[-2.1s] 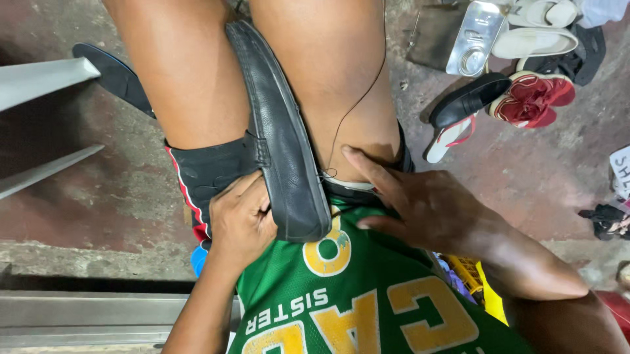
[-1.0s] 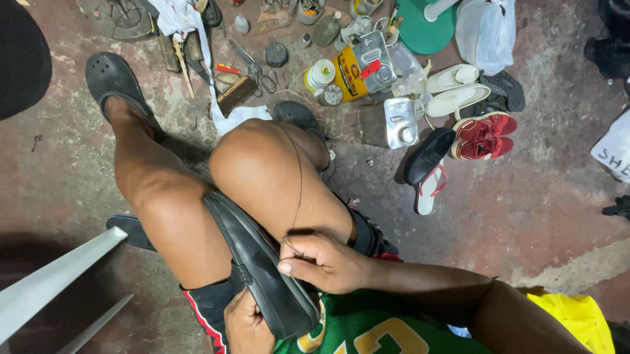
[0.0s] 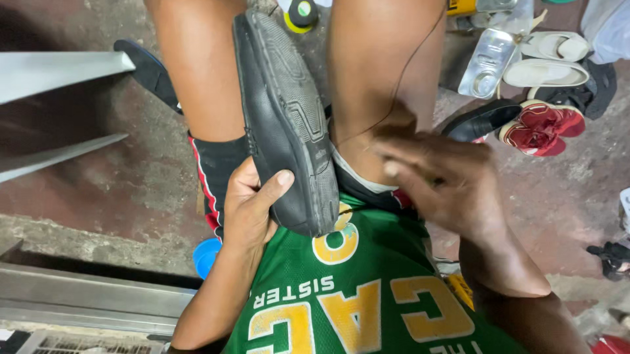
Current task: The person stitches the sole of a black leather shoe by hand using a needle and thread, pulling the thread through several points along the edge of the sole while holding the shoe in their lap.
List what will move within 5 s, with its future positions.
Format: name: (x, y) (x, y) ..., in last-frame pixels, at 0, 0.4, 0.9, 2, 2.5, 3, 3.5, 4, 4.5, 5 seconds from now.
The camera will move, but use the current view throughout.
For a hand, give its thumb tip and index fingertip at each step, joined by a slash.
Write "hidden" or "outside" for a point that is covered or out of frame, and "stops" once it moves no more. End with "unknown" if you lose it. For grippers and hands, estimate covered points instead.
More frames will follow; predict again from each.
stitching awl needle: (433, 180) (324, 174) (308, 182) (298, 173) (316, 164) (320, 164) (317, 161) (317, 159) (350, 156) (354, 155)
black thread: (396, 93) (337, 80) (337, 80) (337, 80) (337, 80) (337, 80) (337, 80) (337, 80) (335, 72) (337, 74)
left hand: (288, 180)/(290, 155) (287, 182)/(290, 161) (278, 184)/(288, 159) (273, 178)/(285, 151) (300, 183)/(295, 159) (304, 183)/(299, 166) (310, 182)/(303, 169) (314, 177)/(305, 166) (203, 181)/(215, 193) (275, 180)/(272, 178)
right hand: (389, 162)/(382, 141) (348, 182)/(325, 165) (341, 193)/(313, 173) (337, 189)/(312, 171) (344, 178)/(323, 162) (338, 161)/(320, 157) (333, 161)/(322, 152) (327, 159)/(328, 155) (337, 156)/(330, 154) (339, 156)/(332, 153)

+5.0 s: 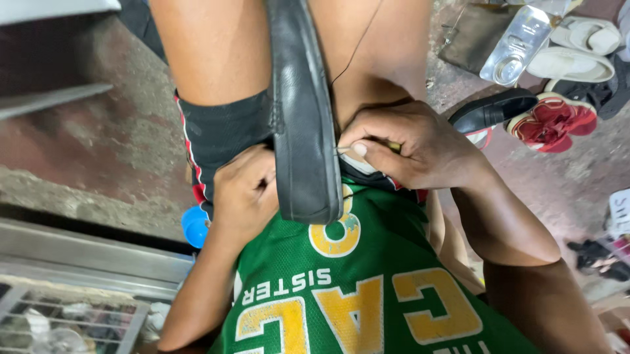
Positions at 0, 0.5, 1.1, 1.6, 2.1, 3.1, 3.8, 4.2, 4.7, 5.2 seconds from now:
black leather loafer: (303, 110) (303, 111) (298, 106) (304, 104) (299, 100) (316, 111) (270, 101) (287, 132) (310, 143) (323, 142)
stitching awl needle: (369, 148) (369, 153) (334, 152) (356, 155) (376, 157) hidden hidden (369, 163) (365, 162) (387, 138)
black thread: (356, 49) (364, 44) (351, 44) (380, 62) (375, 84) (417, 41) (378, 90) (352, 103) (378, 95) (381, 116)
left hand: (277, 166)/(274, 165) (266, 160)/(287, 155) (299, 161)/(308, 160) (303, 165)/(315, 159) (303, 186)/(292, 167) (381, 204)/(374, 139) (340, 194)/(302, 98) (249, 182)/(253, 172) (294, 179)/(286, 193) (292, 202)/(285, 188)
right hand: (353, 147)/(344, 144) (355, 161)/(343, 154) (351, 162)/(343, 153) (342, 162)/(375, 152) (380, 164)/(409, 157) (390, 152)/(390, 132) (395, 163)/(389, 133) (369, 172)/(362, 123) (337, 195)/(346, 117) (363, 167)/(372, 92)

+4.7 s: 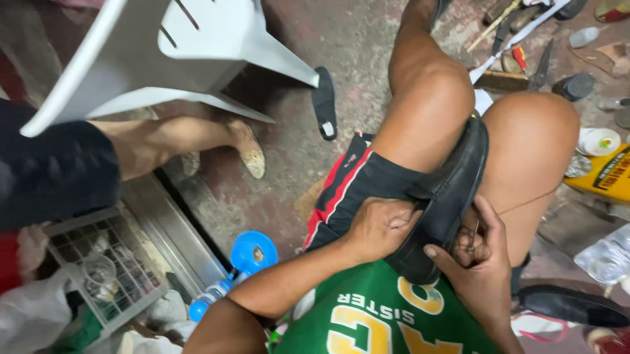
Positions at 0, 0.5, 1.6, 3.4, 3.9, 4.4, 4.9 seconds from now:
black leather loafer: (445, 202) (453, 208) (491, 164) (505, 199) (452, 191) (465, 189) (463, 176)
stitching awl needle: (472, 242) (491, 240) hidden hidden hidden (506, 271) (464, 219)
black thread: (527, 202) (533, 214) hidden hidden (526, 244) (558, 231) (558, 231)
left hand: (409, 219)/(396, 223) (405, 230)/(410, 217) (461, 178)/(466, 169) (472, 226)/(487, 207) (429, 223)/(444, 189) (429, 223)/(453, 202) (429, 216)/(446, 196)
right hand: (431, 251)/(479, 204) (457, 248)/(500, 202) (502, 150)/(526, 128) (558, 181)/(553, 179) outside/(620, 281) (489, 257)/(493, 241) (479, 242)/(474, 217)

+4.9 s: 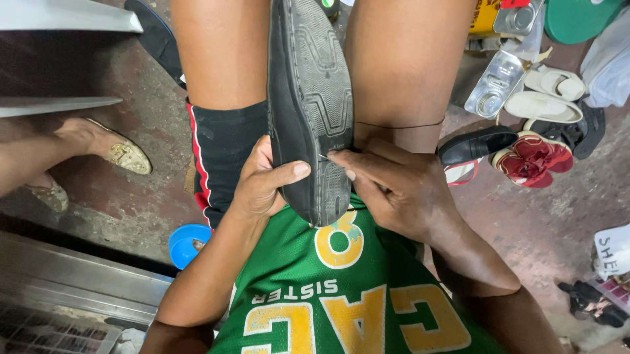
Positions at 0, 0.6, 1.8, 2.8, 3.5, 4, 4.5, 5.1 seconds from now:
black leather loafer: (311, 110) (314, 110) (310, 118) (304, 114) (314, 127) (305, 121) (305, 121) (306, 109)
stitching awl needle: (330, 159) (335, 147) (339, 152) (337, 153) (347, 151) (355, 149) (366, 146) (337, 142)
black thread: (399, 127) (399, 127) (399, 127) hidden hidden (382, 104) (403, 83) (371, 53)
left hand: (304, 170)/(311, 137) (314, 166)/(318, 144) (323, 169)/(320, 152) (325, 169)/(319, 162) (289, 147)/(300, 152) (220, 183)/(217, 172) (238, 172)/(241, 181) (287, 155)/(299, 145)
right hand: (357, 172)/(336, 153) (369, 170)/(343, 143) (349, 154)/(342, 147) (352, 162)/(342, 150) (364, 101)/(362, 102) (344, 153)/(340, 151) (353, 148)/(349, 144) (351, 144)/(344, 139)

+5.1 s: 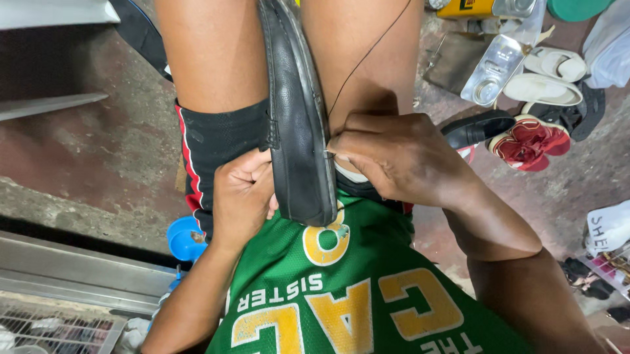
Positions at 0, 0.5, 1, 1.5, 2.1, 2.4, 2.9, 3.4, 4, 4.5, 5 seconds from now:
black leather loafer: (298, 113) (300, 117) (304, 119) (311, 119) (308, 102) (310, 101) (313, 112) (312, 95) (303, 99) (299, 121) (308, 121)
stitching awl needle: (331, 152) (328, 151) hidden hidden (379, 159) (365, 178) (371, 171) (369, 163) (376, 163) (381, 163) (355, 162)
black thread: (364, 57) (358, 68) (356, 69) (358, 63) (350, 71) (362, 69) (363, 74) (363, 66) (377, 100) (372, 105) (392, 98)
left hand: (280, 162)/(292, 151) (289, 160)/(301, 157) (289, 164)/(301, 165) (290, 165)/(292, 158) (345, 175)/(353, 151) (323, 153)/(322, 150) (287, 141)/(290, 117) (354, 187)/(353, 104) (352, 182)/(345, 88) (266, 176)/(271, 155) (222, 165)/(202, 205)
right hand: (346, 154)/(338, 149) (343, 155)/(340, 152) (331, 160)/(351, 155) (362, 151)/(402, 151) (368, 172)/(408, 162) (339, 184)/(350, 162) (358, 177)/(361, 171) (346, 153)/(353, 146) (388, 167)/(380, 145) (362, 179)/(367, 120) (310, 180)/(336, 101)

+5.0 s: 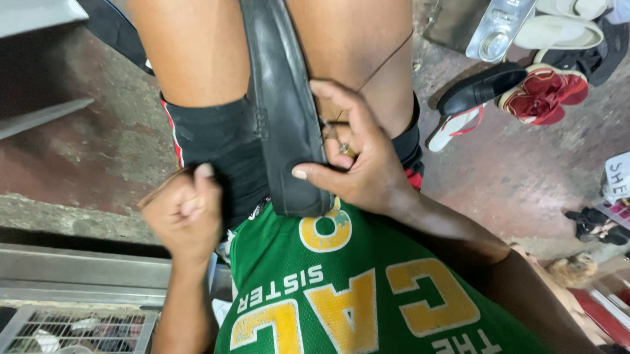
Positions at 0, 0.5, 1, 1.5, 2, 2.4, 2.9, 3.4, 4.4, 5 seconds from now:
stitching awl needle: (344, 147) (350, 139) (348, 142) (378, 132) (414, 120) (363, 93) (384, 73) (359, 97) (316, 141) (315, 136)
black thread: (379, 67) (381, 57) (379, 59) (368, 80) (357, 126) (397, 66) (408, 46) (395, 56) (371, 73) (371, 73)
left hand: (205, 165)/(190, 210) (274, 172)/(271, 145) (292, 154)/(285, 160) (279, 155)/(265, 174) (283, 154)/(286, 135) (299, 160)/(296, 156) (300, 168)/(282, 154) (271, 168)/(276, 138) (284, 162)/(287, 139) (303, 157)/(293, 138)
right hand: (297, 172)/(315, 80) (308, 169)/(321, 74) (307, 171)/(318, 81) (341, 189)/(343, 88) (377, 129)/(385, 134) (347, 112)/(355, 132) (369, 88)/(362, 115) (461, 91)/(443, 79) (348, 158)/(323, 136) (334, 138)/(319, 130)

